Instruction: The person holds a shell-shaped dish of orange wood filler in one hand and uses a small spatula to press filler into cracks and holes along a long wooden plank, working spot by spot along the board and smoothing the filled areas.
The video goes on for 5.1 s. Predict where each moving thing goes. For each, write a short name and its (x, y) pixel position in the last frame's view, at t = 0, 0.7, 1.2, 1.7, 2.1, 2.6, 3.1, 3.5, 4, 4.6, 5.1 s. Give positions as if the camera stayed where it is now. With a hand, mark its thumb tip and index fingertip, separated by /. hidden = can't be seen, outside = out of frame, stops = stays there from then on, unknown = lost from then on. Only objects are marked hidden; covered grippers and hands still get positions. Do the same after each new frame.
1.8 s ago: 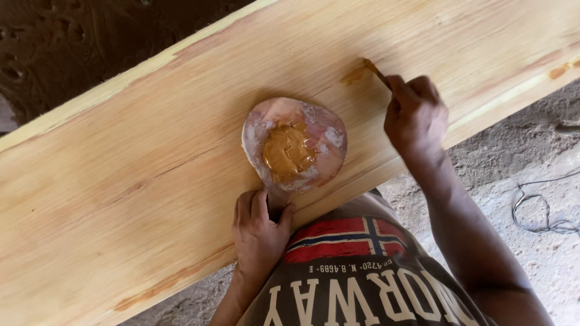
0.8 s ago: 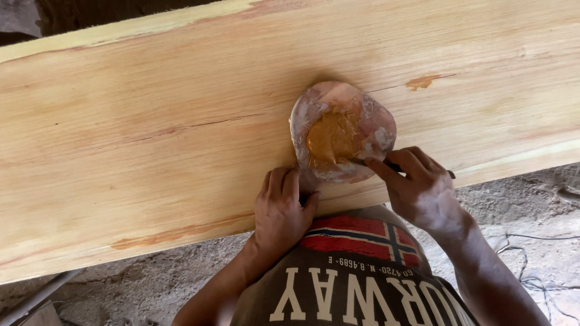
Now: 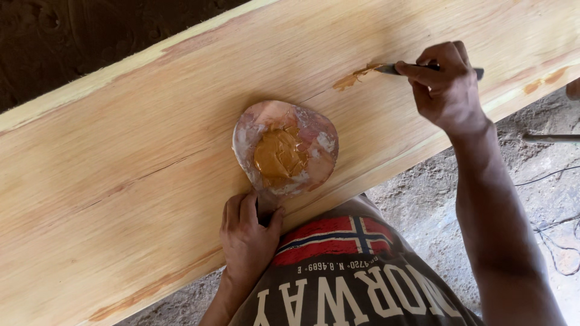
small dark-handled spatula: (403, 70) (384, 93) (371, 89) (363, 97) (341, 98) (412, 72) (418, 65) (431, 64) (365, 92) (422, 67) (457, 49)
right hand: (403, 71)/(393, 70) (393, 103)/(384, 95) (388, 103)/(380, 90) (385, 102)/(372, 91) (369, 104)/(355, 90) (418, 79)/(403, 73) (425, 62)/(417, 62) (441, 70)/(436, 66) (387, 113)/(379, 95) (422, 79)/(410, 67) (468, 61)/(463, 53)

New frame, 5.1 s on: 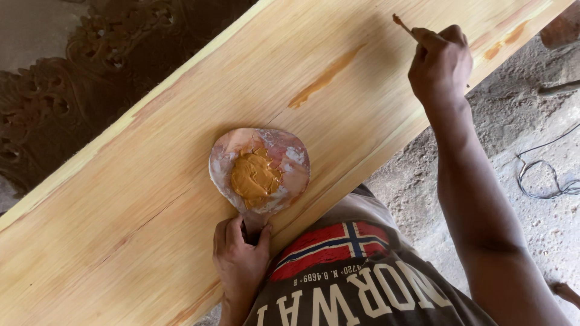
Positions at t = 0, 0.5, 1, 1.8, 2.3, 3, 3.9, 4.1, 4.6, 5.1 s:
shell-shaped dish of orange wood filler: (259, 172) (258, 173) (258, 172) (258, 172) (259, 172) (259, 171) (238, 38) (243, 39) (242, 36) (245, 35)
small dark-handled spatula: (411, 33) (416, 38) (362, 58) (410, 35) (414, 28) (414, 30) (429, 67) (426, 53) (402, 32) (408, 23)
left hand: (268, 226)/(244, 215) (268, 227)/(244, 215) (268, 227)/(244, 214) (269, 227)/(244, 216) (269, 226)/(244, 215) (267, 221)/(240, 212) (226, 94)/(200, 68) (225, 91)/(201, 74) (224, 89)/(197, 80) (227, 87)/(199, 80)
right hand: (424, 40)/(418, 34) (418, 46)/(410, 40) (389, 54)/(376, 52) (422, 41)/(412, 34) (433, 27)/(420, 25) (431, 33)/(417, 36) (441, 71)/(435, 59) (439, 58)/(433, 47) (415, 39)/(405, 30) (425, 36)/(412, 24)

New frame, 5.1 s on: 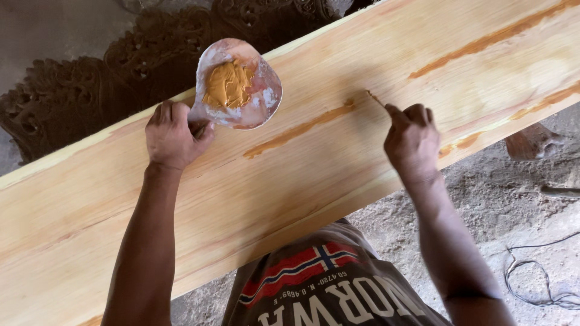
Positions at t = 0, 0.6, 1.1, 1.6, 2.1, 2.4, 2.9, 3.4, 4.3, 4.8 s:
small dark-handled spatula: (383, 106) (353, 115) (345, 130) (365, 114) (348, 128) (361, 119) (377, 102) (387, 107) (364, 117) (396, 106)
right hand: (396, 121)/(387, 108) (360, 123)/(361, 119) (357, 138)/(345, 120) (373, 127)/(365, 113) (371, 131)/(359, 121) (380, 117)/(366, 108) (394, 99)/(385, 99) (400, 112)/(391, 108) (390, 133)/(377, 113) (395, 120)/(389, 110)

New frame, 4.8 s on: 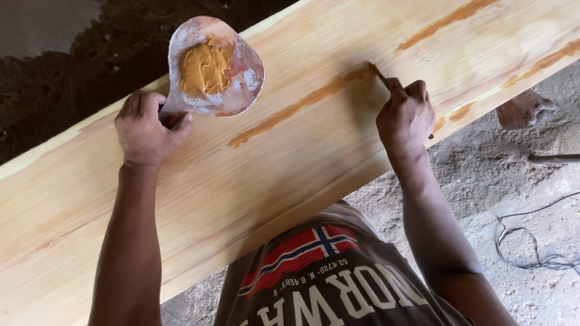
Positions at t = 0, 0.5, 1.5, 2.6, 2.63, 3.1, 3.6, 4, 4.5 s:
small dark-handled spatula: (384, 81) (350, 96) (328, 97) (402, 67) (407, 64) (381, 77) (380, 79) (416, 66) (425, 65)
right hand: (385, 97)/(377, 87) (376, 106)/(362, 95) (346, 102)/(331, 89) (408, 71)/(396, 68) (416, 68)/(404, 65) (404, 97)/(394, 76) (398, 95)/(386, 78) (426, 64)/(429, 66) (408, 73)/(402, 63)

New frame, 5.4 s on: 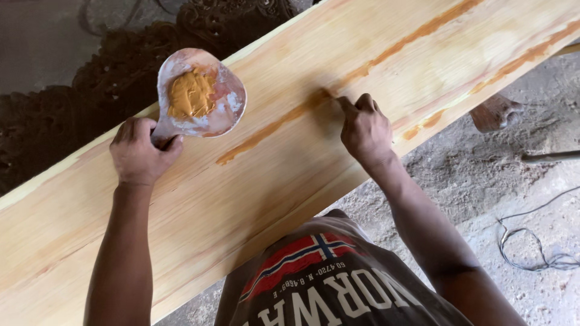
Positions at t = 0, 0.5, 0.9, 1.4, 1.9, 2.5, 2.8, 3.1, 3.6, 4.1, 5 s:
shell-shaped dish of orange wood filler: (200, 94) (198, 97) (198, 97) (199, 95) (198, 94) (92, 125) (20, 259) (81, 256) (103, 252) (67, 204) (85, 195)
small dark-handled spatula: (339, 101) (399, 65) (390, 76) (355, 84) (344, 94) (331, 110) (247, 163) (208, 209) (137, 266) (233, 195) (200, 180)
left hand: (178, 138)/(153, 129) (177, 140)/(153, 131) (177, 142)/(153, 132) (177, 139)/(152, 131) (180, 136)/(153, 127) (97, 180)/(62, 189) (54, 306)/(27, 324) (89, 311)/(48, 314) (104, 300)/(68, 293) (72, 243)/(26, 242) (84, 238)/(32, 240)
right hand: (358, 97)/(352, 91) (408, 67)/(398, 69) (388, 91)/(378, 83) (380, 86)/(367, 76) (371, 105)/(356, 86) (332, 123)/(325, 116) (255, 172)/(242, 160) (220, 214)/(208, 209) (154, 267)/(135, 266) (244, 199)/(233, 194) (212, 174)/(200, 177)

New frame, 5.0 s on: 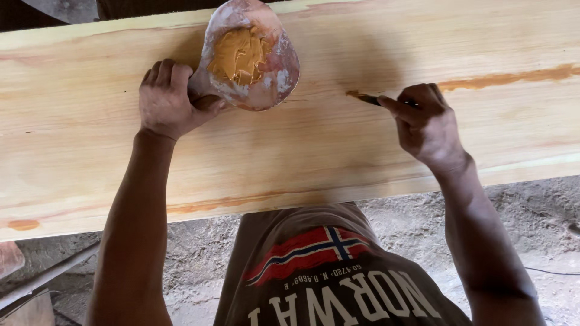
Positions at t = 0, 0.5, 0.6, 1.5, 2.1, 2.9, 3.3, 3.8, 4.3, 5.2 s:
small dark-handled spatula: (379, 101) (380, 102) (388, 95) (401, 111) (366, 110) (395, 106) (452, 101) (428, 92) (444, 99) (396, 120)
right hand: (396, 102)/(383, 99) (399, 102)/(385, 104) (402, 99)/(389, 97) (410, 128)/(404, 113) (374, 139)/(370, 111) (398, 125)/(397, 102) (459, 116)/(453, 99) (445, 94)/(431, 88) (454, 109)/(448, 97) (406, 127)/(402, 125)

